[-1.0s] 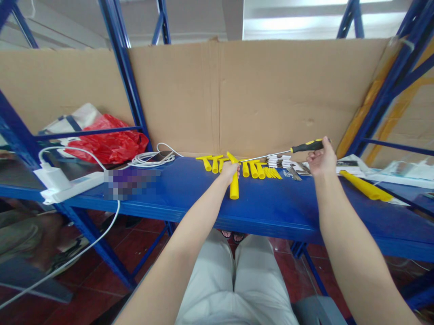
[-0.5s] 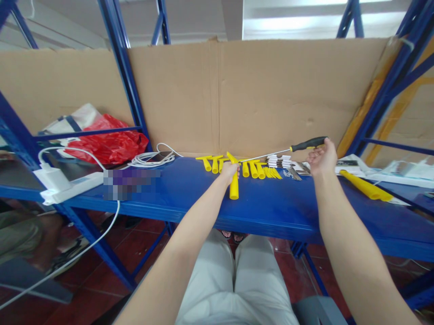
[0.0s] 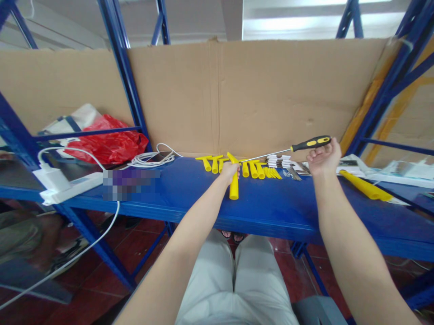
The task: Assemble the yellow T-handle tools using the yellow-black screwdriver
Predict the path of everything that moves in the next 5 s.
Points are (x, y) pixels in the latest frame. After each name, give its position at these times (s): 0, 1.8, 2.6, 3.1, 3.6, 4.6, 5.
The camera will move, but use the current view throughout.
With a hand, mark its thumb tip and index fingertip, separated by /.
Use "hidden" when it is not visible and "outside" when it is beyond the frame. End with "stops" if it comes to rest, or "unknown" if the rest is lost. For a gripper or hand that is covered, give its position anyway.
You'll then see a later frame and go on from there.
yellow-black screwdriver: (296, 147) (296, 149) (295, 148) (296, 149) (297, 150) (278, 160) (258, 174)
right hand: (332, 137)/(324, 146) (326, 132)/(325, 149) (325, 131)/(323, 147) unknown

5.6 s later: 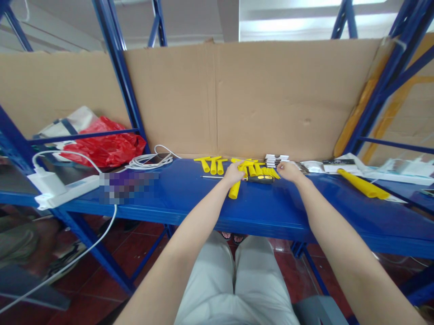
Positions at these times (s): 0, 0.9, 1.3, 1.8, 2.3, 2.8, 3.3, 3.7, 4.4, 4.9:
left hand: (242, 175)/(244, 161) (244, 177)/(249, 164) (245, 176)/(251, 165) (246, 176)/(250, 164) (250, 175)/(258, 164) (251, 175)/(259, 165) (251, 174)/(258, 161) (250, 174)/(255, 164) (248, 175)/(255, 163) (250, 170)/(249, 156)
right hand: (279, 170)/(275, 172) (288, 176)/(282, 175) (287, 176)/(282, 174) unknown

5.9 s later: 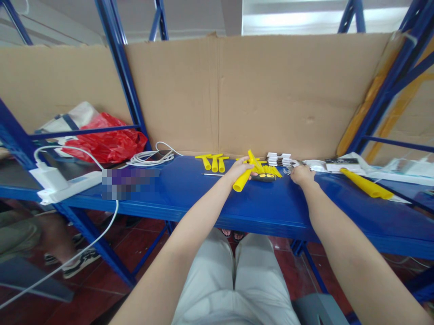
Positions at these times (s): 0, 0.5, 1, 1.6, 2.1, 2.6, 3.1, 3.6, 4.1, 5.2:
yellow-black screwdriver: (254, 178) (254, 178) (254, 178) (254, 178) (254, 178) (254, 178) (253, 177) (260, 167) (285, 151) (301, 150)
left hand: (254, 166)/(251, 156) (255, 168)/(253, 158) (259, 170)/(260, 158) (260, 171)/(262, 158) (261, 171)/(261, 158) (259, 167)/(257, 155) (243, 163)/(237, 154) stops
right hand: (293, 173)/(290, 171) (288, 169)/(286, 170) (262, 157)/(262, 159) (260, 158)/(262, 160) (258, 157)/(263, 157) (258, 158)/(261, 159) (264, 182)/(263, 177) (269, 170)/(272, 167) (304, 134)/(308, 143) (329, 143)/(330, 147)

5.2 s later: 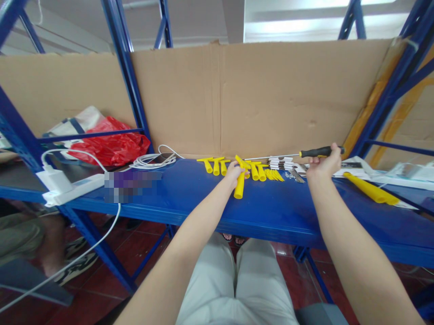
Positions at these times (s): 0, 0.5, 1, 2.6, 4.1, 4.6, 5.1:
yellow-black screwdriver: (303, 154) (303, 154) (303, 153) hidden (294, 154) stops

